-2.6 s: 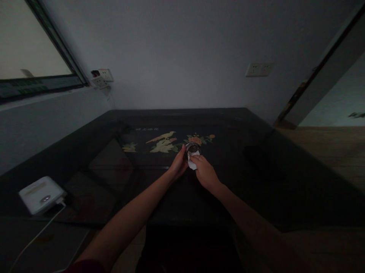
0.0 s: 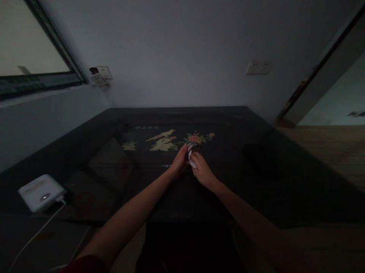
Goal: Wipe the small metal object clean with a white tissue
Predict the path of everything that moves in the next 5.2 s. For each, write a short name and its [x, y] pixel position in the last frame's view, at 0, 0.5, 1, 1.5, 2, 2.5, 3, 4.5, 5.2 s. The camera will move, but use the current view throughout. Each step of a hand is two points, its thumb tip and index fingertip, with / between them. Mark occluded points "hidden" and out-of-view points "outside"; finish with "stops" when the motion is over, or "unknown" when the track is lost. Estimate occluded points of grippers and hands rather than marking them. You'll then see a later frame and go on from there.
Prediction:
right hand: [193, 164]/[183, 156] [196, 163]/[188, 154] [191, 164]/[182, 153] [196, 162]/[188, 156] [192, 163]/[184, 153] [195, 161]/[188, 156] [193, 164]/[183, 152] [194, 164]/[185, 155] [195, 161]/[190, 150]

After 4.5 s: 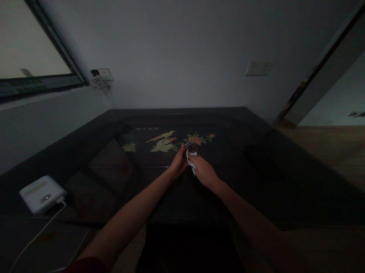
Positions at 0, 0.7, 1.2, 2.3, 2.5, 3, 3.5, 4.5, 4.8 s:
white tissue: [192, 161] [193, 157] [190, 156] [193, 157] [193, 157] [192, 156] [191, 156] [193, 156] [194, 150]
right hand: [194, 165]/[185, 156] [196, 162]/[190, 151] [193, 166]/[185, 155] [197, 163]/[187, 156] [196, 162]/[189, 158] [197, 161]/[187, 153] [196, 163]/[186, 157] [197, 162]/[187, 156] [202, 158]/[193, 148]

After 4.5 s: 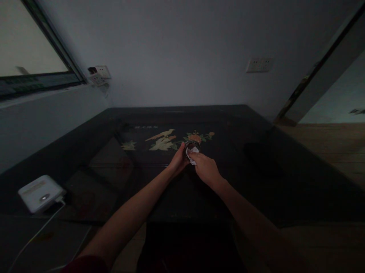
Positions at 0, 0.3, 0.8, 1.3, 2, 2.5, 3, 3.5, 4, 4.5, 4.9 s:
right hand: [196, 161]/[187, 154] [202, 156]/[192, 147] [194, 159]/[187, 155] [192, 158]/[187, 156] [192, 159]/[190, 151] [190, 160]/[184, 154] [193, 160]/[189, 152] [192, 160]/[183, 152] [195, 159]/[192, 150] [193, 161]/[185, 156] [195, 156]/[194, 147]

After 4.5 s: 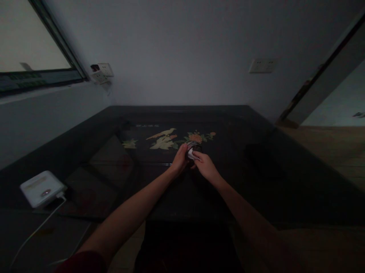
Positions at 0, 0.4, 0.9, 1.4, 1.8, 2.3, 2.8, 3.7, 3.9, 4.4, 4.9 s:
white tissue: [192, 154] [197, 151] [191, 153] [194, 150] [192, 151] [190, 152] [201, 143] [211, 144] [206, 144] [202, 147] [202, 148]
right hand: [194, 161]/[185, 156] [195, 155]/[195, 147] [195, 160]/[188, 158] [195, 158]/[191, 149] [194, 158]/[187, 150] [194, 160]/[185, 155] [205, 148]/[199, 142] [214, 142]/[213, 140] [208, 143]/[206, 141] [206, 145]/[204, 143] [208, 145]/[209, 141]

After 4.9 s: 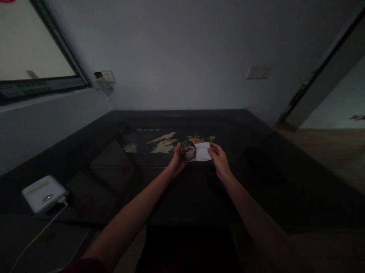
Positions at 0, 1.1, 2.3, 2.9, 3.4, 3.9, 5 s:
small round shiny container: [188, 150] [193, 157] [197, 152] [194, 152] [192, 153] [191, 154] [195, 157]
white tissue: [202, 152] [199, 168] [183, 148] [186, 145] [188, 145] hidden [190, 151]
left hand: [180, 143]/[192, 147] [190, 148]/[195, 154] [188, 148]/[188, 144] [186, 144]/[189, 139] [184, 148]/[189, 142] unknown
right hand: [208, 149]/[209, 145] [203, 147]/[199, 154] [203, 148]/[200, 150] [200, 150]/[196, 152] [199, 152]/[195, 152] [194, 157]/[192, 153] [192, 160]/[190, 157]

